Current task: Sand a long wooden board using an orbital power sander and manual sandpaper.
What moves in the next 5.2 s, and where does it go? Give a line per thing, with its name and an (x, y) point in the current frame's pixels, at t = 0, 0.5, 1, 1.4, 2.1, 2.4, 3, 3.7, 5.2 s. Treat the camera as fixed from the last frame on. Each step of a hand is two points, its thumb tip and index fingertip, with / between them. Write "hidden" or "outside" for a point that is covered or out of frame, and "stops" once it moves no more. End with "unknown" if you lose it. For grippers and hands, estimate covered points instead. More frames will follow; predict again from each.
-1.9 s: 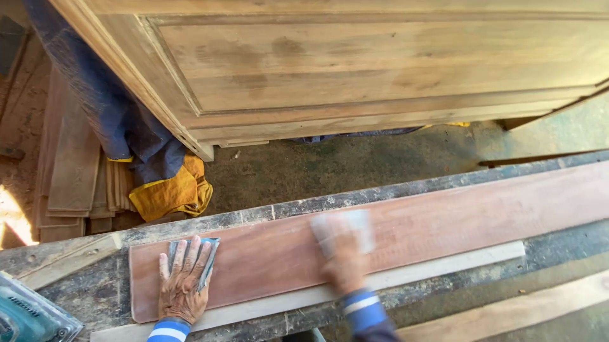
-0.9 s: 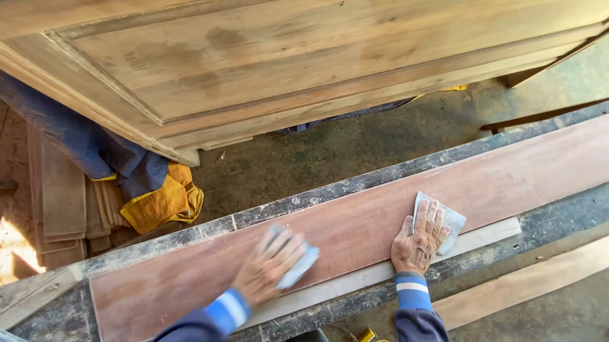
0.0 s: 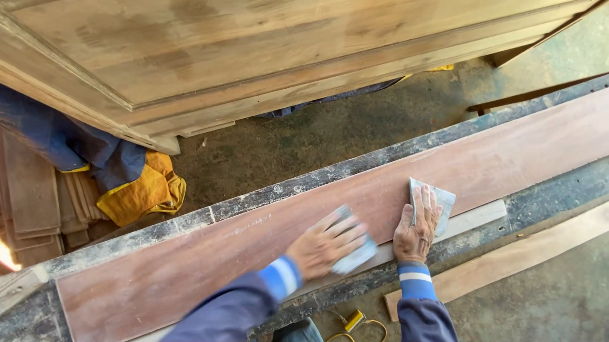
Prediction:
folded blue-grey sandpaper: (348, 240) (371, 230) (377, 236) (321, 263) (186, 291) (179, 296) (134, 286) (162, 311) (117, 281)
folded pale grey sandpaper: (431, 206) (438, 205) (442, 203) (441, 205) (286, 277) (419, 233) (370, 268) (351, 263) hidden
left hand: (342, 252)/(362, 236) (357, 248)/(381, 231) (364, 255)/(388, 238) (312, 280)/(343, 256) (187, 302)/(211, 287) (181, 315)/(198, 291) (137, 300)/(147, 275) (155, 323)/(185, 315) (145, 270)/(104, 269)
right hand: (409, 205)/(417, 185) (416, 204)/(426, 186) (419, 202)/(428, 185) (417, 204)/(428, 186) (291, 289)/(283, 262) (384, 234)/(394, 216) (327, 265)/(340, 246) (326, 265)/(337, 247) unknown

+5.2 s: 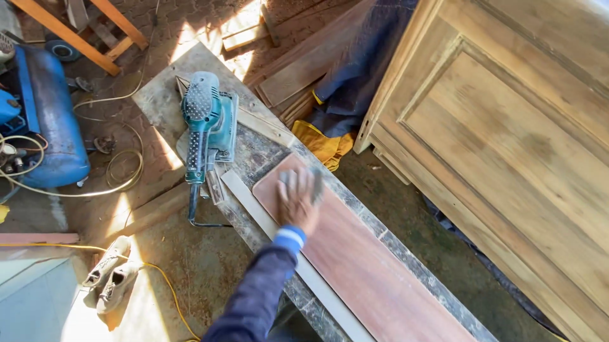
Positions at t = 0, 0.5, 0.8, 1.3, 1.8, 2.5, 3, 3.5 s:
folded blue-grey sandpaper: (304, 184) (322, 192) (347, 201) (330, 201) (389, 265) (350, 222) (392, 308) (255, 195)
folded pale grey sandpaper: hidden hidden hidden outside outside outside outside (411, 317)
left hand: (317, 197)/(313, 173) (331, 208)/(337, 182) (352, 217)/(360, 191) (350, 227)/(355, 201) (379, 271)/(412, 259) (358, 232)/(368, 215) (388, 324)/(407, 304) (269, 199)/(257, 184)

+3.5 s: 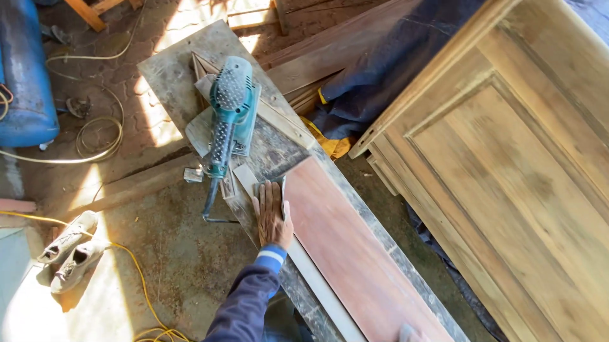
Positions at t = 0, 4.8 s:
folded blue-grey sandpaper: (271, 194) (286, 173)
folded pale grey sandpaper: (407, 333) outside
left hand: (286, 200)/(275, 183) (306, 190)/(295, 167)
right hand: (387, 334)/(400, 321) outside

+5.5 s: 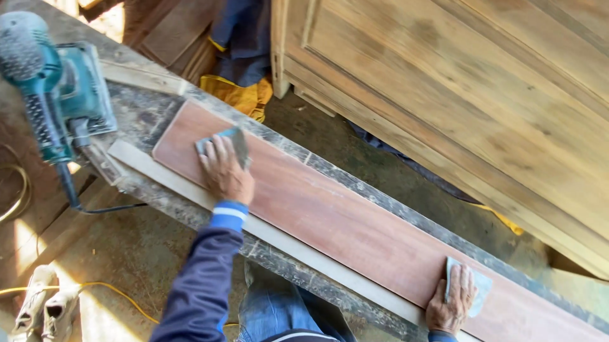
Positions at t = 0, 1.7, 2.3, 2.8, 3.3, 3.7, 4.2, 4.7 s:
folded blue-grey sandpaper: (224, 148) (296, 221) (250, 196) outside (27, 197) (78, 162) (94, 164) (162, 91)
folded pale grey sandpaper: (468, 286) hidden (272, 207) outside (21, 193) (76, 157) (93, 160) (162, 88)
teal orbital power sander: (50, 85) (50, 85) (50, 85) (66, 99) (93, 104) (284, 195) (230, 195) (129, 144)
left hand: (257, 160)/(237, 139) (289, 241)/(300, 211) (242, 206)/(267, 211) outside (7, 199)/(26, 190) (57, 162)/(87, 154) (74, 165)/(104, 156) (160, 106)/(145, 73)

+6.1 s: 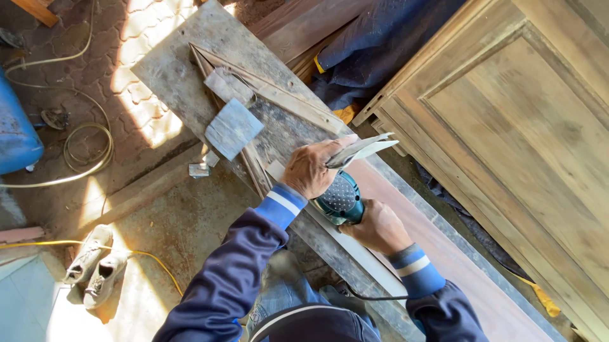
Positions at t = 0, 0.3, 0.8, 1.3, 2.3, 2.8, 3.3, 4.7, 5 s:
folded blue-grey sandpaper: (360, 149) (431, 214) outside outside (399, 209) (333, 155) (391, 214) (518, 294) (520, 271)
folded pale grey sandpaper: (363, 152) (433, 216) outside outside (401, 210) (337, 157) (395, 214) (521, 295) (523, 272)
teal orbital power sander: (338, 198) (398, 255) outside outside (373, 247) (314, 198) (367, 249) (458, 303) (458, 281)
left hand: (342, 159)/(352, 131) (401, 223)/(421, 194) outside/(557, 329) outside (374, 215)/(380, 200) (312, 164)/(326, 141) (370, 218)/(383, 196) (485, 290)/(495, 268) (486, 267)/(488, 254)
right hand: (343, 230)/(354, 217) (404, 291)/(410, 277) outside outside (384, 280)/(386, 264) (326, 230)/(334, 222) (374, 278)/(381, 267) unknown

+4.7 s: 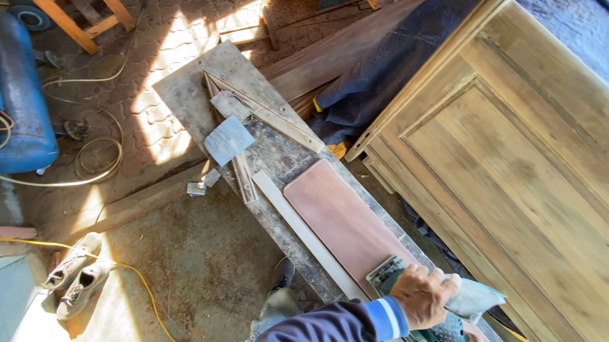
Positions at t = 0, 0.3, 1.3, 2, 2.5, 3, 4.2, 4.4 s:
folded blue-grey sandpaper: (472, 298) (477, 279) (346, 134) (484, 287) (468, 284) (350, 170) outside outside
folded pale grey sandpaper: (475, 299) (480, 281) (349, 136) (487, 288) (471, 285) (353, 170) outside outside
teal orbital power sander: (419, 304) (426, 293) (327, 170) (437, 296) (421, 293) (326, 199) outside outside
left hand: (444, 294)/(453, 274) (448, 275)/(450, 264) (331, 136)/(334, 128) (459, 284)/(460, 270) (447, 278)/(446, 269) (332, 171)/(334, 163) (458, 335)/(457, 327) outside

